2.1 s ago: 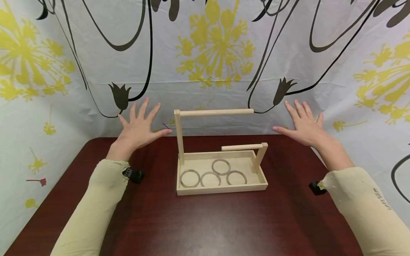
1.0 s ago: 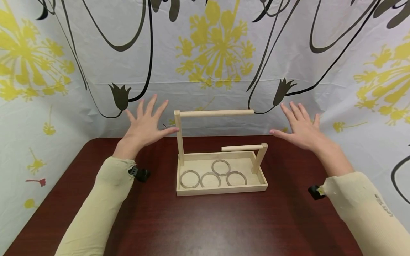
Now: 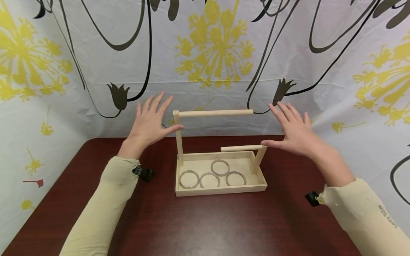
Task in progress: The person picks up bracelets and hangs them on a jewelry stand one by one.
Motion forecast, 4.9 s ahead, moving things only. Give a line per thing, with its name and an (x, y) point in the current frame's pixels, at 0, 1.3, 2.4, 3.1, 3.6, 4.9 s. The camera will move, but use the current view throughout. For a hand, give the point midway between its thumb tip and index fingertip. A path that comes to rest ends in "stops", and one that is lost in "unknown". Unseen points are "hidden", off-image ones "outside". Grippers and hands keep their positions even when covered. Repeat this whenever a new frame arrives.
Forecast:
right hand: (270, 123) (258, 135) (247, 145) (235, 149) (228, 151) (202, 161)

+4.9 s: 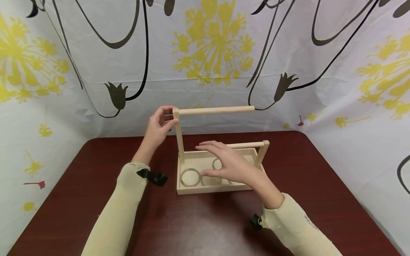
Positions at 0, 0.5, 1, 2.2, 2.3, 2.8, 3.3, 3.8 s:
right hand: (202, 161) (196, 167) (194, 165) (191, 172) (191, 173) (191, 176) (190, 174) (190, 169)

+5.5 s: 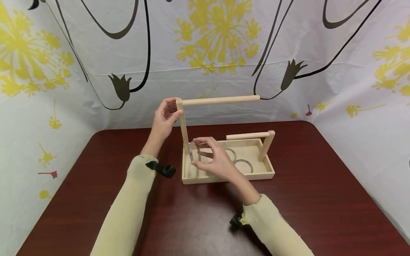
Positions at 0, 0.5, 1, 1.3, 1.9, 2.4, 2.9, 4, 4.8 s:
translucent pinkish-gray bangle: (195, 153) (202, 144) (213, 135) (220, 131) (234, 124) (244, 122) (251, 120) (260, 106) (257, 102)
right hand: (197, 152) (204, 144) (216, 136) (224, 130) (239, 124) (248, 121) (256, 117) (264, 105) (261, 101)

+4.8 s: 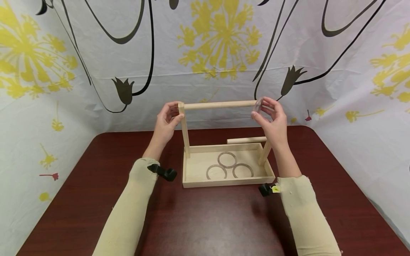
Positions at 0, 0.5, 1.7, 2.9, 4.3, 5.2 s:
translucent pinkish-gray bangle: (258, 107) (256, 106) (248, 106) (239, 107) (232, 110) (231, 110)
right hand: (262, 105) (260, 104) (252, 107) (244, 109) (242, 114) (242, 123)

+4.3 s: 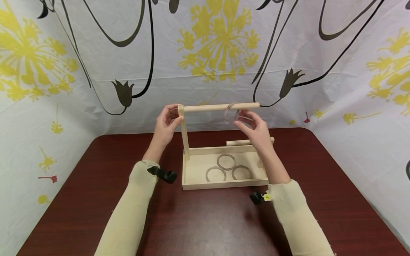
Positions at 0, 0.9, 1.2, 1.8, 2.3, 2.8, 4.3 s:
right hand: (241, 116) (241, 124) (237, 130) (225, 141) (217, 154) (216, 162) (215, 173)

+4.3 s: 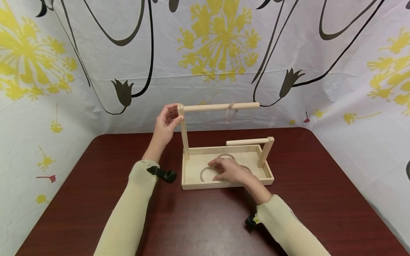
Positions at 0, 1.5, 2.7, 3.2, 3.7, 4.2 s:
translucent pinkish-gray bangle: (210, 175) (205, 171) (203, 167) (201, 162) (202, 157) (209, 148)
right hand: (215, 173) (207, 164) (204, 164) (203, 160) (203, 157) (211, 147)

